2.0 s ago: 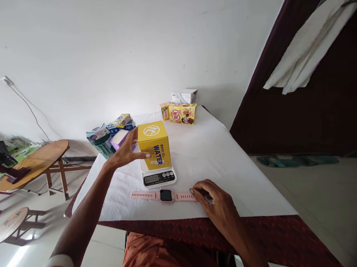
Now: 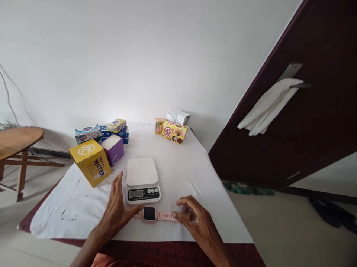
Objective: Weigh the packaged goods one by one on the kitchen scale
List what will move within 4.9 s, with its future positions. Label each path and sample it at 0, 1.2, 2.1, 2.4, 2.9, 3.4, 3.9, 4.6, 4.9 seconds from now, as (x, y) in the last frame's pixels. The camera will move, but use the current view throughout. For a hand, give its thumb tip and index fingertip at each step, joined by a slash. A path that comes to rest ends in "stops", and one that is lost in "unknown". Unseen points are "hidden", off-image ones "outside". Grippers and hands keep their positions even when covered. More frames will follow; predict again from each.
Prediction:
white printed carton: (178, 118) (177, 117) (165, 137) (155, 154) (155, 159) (142, 158) (102, 174) (100, 171) (100, 171)
left hand: (138, 202)/(122, 174) (139, 202)/(129, 170) (142, 204)/(128, 171) (143, 205)/(131, 172) (136, 203)/(124, 175) (90, 186)/(80, 175) (83, 188)/(82, 179) (80, 190)/(80, 182) (89, 195)/(82, 177)
right hand: (176, 208)/(177, 207) (178, 119)/(187, 115) (174, 136)/(185, 125) (164, 153)/(174, 139) (158, 159)/(171, 138) (147, 161)/(156, 139) (111, 177)/(104, 156) (130, 150)/(131, 133) (163, 139)/(177, 131)

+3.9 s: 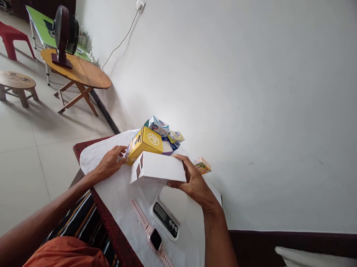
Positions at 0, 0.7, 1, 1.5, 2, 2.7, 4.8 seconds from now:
yellow cream puff snack box: (198, 185) (198, 185) (198, 185) (196, 183) (191, 189) (182, 201) (167, 148)
left hand: (127, 158)/(129, 150) (128, 160)/(127, 151) (129, 170)/(133, 150) (137, 178)/(134, 148) stops
right hand: (168, 182)/(170, 158) (194, 174)/(200, 158) (212, 185)/(224, 188) (189, 184)/(204, 190) unknown

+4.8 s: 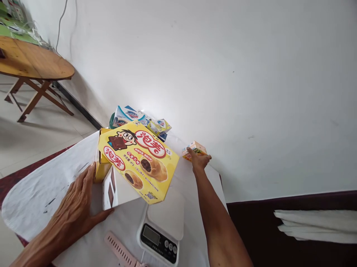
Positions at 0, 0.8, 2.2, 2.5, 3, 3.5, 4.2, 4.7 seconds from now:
small orange box: (194, 151) hidden (177, 200) (180, 155) (175, 154) (179, 158) (185, 163) (182, 208)

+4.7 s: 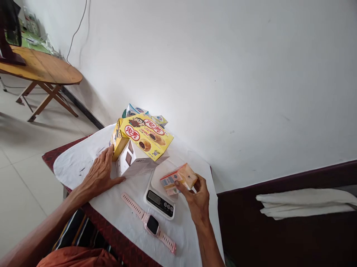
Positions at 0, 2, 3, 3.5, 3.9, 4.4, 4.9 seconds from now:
yellow cream puff snack box: (147, 136) (147, 136) (182, 152) (175, 184) (175, 186) (183, 190) (194, 162)
small orange box: (178, 179) hidden hidden (187, 143) stops
left hand: (124, 175)/(114, 145) (150, 208)/(154, 178) (146, 206)/(155, 181) (148, 204)/(155, 180) (148, 204)/(155, 180) stops

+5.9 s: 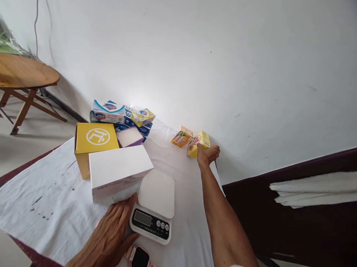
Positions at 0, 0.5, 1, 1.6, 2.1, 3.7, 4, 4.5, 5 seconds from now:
yellow WATER box: (95, 144) (95, 144) (95, 144) (95, 144) (95, 144) (95, 144) (95, 144) (93, 149) (126, 167)
white printed carton: (119, 172) (119, 172) (115, 175) (168, 188) (169, 186) (214, 149) (214, 152) stops
left hand: (130, 226)/(136, 197) (133, 230)/(137, 196) (132, 233)/(137, 199) (130, 233)/(137, 203) (132, 230)/(136, 204) (136, 233)/(140, 198) (134, 235)/(139, 200) (133, 228)/(138, 214) (135, 239)/(134, 201)
right hand: (198, 144)/(206, 144) (187, 137)/(200, 134) (117, 190)/(122, 154) (178, 206)/(191, 177) (172, 215)/(178, 184) (201, 153)/(220, 158) (162, 149)/(175, 142) (62, 155)/(104, 130) unknown

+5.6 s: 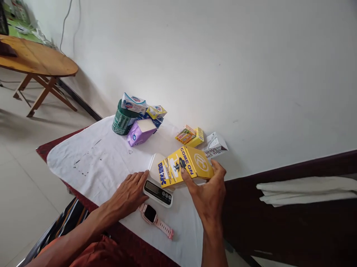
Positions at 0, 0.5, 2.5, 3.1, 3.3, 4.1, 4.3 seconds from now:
yellow WATER box: (184, 166) (183, 166) (190, 141) stops
purple tissue pack: (142, 132) (142, 132) (145, 135) (176, 168) (175, 168) (204, 168) (206, 162)
right hand: (183, 168)/(209, 158) (175, 179)/(203, 172) (135, 132)/(154, 126) (168, 170)/(194, 161) (164, 175)/(195, 165) (201, 168)/(214, 169) (205, 161)/(216, 163)

